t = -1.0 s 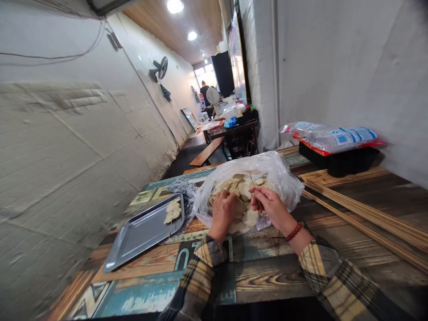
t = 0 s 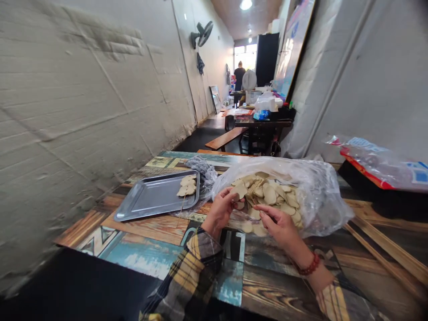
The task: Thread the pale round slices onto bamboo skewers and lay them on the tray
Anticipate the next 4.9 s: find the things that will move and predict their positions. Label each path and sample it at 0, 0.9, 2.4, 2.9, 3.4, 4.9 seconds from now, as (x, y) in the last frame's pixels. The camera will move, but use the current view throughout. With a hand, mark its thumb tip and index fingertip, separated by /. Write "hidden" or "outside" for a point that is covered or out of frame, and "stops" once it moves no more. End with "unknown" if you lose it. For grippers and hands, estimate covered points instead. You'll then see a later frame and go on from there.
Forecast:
left hand: (241, 194)/(238, 193) (243, 195)/(242, 193) (245, 196)/(243, 193) (249, 199)/(246, 196) (245, 197)/(241, 196) (246, 197)/(243, 201)

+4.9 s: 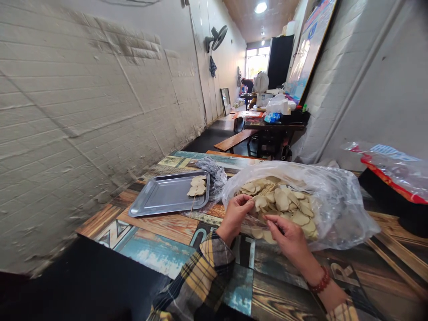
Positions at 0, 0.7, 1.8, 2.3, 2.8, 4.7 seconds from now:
thin bamboo skewer: (267, 219) hidden (271, 218) (287, 209) (296, 204) (306, 202)
pale round slice: (251, 202) (260, 206) (262, 210) (276, 201) (287, 196) (293, 194)
left hand: (258, 201)/(254, 205) (265, 204)/(262, 209) (269, 205)/(262, 216) (246, 201)/(249, 202) (265, 213)/(266, 212) (269, 212)/(272, 212)

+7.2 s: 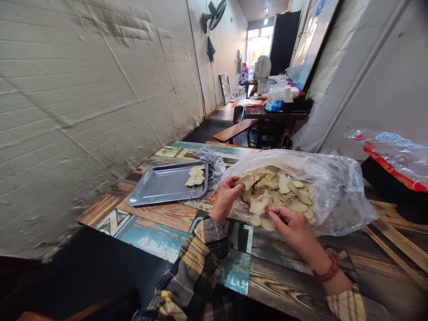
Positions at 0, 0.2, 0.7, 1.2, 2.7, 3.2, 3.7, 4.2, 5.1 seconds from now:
pale round slice: (246, 181) (246, 181) (246, 181) (247, 183) (250, 187) (252, 187) (253, 187) (254, 190) (255, 190)
left hand: (246, 185)/(242, 181) (245, 184)/(243, 182) (247, 185)/(245, 182) (247, 187)/(246, 184) (251, 186)/(248, 188) (249, 186)/(248, 187) (253, 187)/(250, 187) (256, 188)/(252, 190) (254, 185)/(255, 187)

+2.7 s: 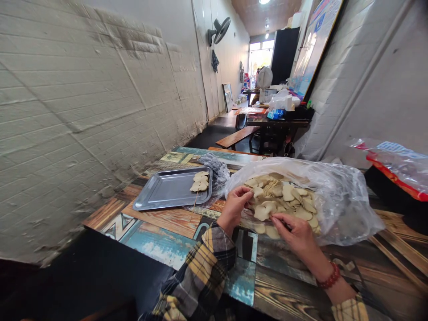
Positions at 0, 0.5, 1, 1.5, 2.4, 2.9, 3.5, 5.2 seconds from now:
thin bamboo skewer: (271, 217) (272, 216) (272, 214) (272, 215) (270, 214) (268, 217) (269, 217) (291, 207)
pale round slice: (263, 211) (264, 211) (265, 210) (265, 210) (264, 209) (261, 204) (263, 206) (283, 200)
pale round slice: (255, 193) (257, 194) (258, 193) (259, 196) (260, 197) (257, 195) (259, 194) (284, 191)
left hand: (256, 193)/(252, 195) (254, 192)/(253, 193) (257, 193)/(254, 194) (261, 195)/(257, 197) (260, 191)/(260, 194) (257, 191)/(256, 191) (261, 194)/(259, 197) (261, 203)/(259, 204)
right hand: (274, 219)/(269, 220) (274, 219)/(267, 221) (274, 216)/(269, 221) (274, 216)/(269, 222) (272, 215)/(269, 222) (269, 218)/(265, 225) (271, 217)/(270, 228) (290, 205)/(290, 216)

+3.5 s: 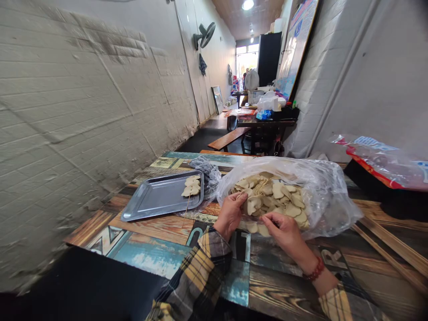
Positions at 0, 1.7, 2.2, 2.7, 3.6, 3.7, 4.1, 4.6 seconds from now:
thin bamboo skewer: (261, 217) (280, 205) (271, 214) (267, 221) stops
pale round slice: (254, 206) (273, 199) (262, 211) (259, 218) stops
pale round slice: (249, 195) (274, 190) (259, 203) (254, 209) (254, 207) stops
pale round slice: hidden (253, 207) (243, 192) (239, 187) stops
left hand: (251, 195)/(250, 198) (253, 204)/(251, 204) (242, 192)/(237, 192) (236, 188)/(230, 188) (239, 190)/(234, 191) stops
right hand: (262, 216)/(262, 228) (279, 203)/(280, 214) (271, 214)/(272, 225) (267, 221)/(270, 232) (267, 219)/(268, 229) (267, 219)/(267, 229) stops

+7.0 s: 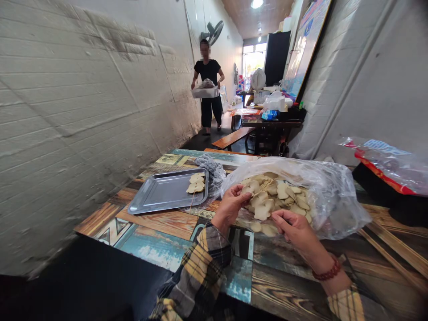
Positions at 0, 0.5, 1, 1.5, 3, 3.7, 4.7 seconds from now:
left hand: (253, 194)/(247, 191) (247, 187)/(249, 190) (254, 193)/(249, 200) (254, 194)/(252, 197) (253, 191)/(247, 197) (263, 194)/(260, 190) (252, 187)/(249, 187)

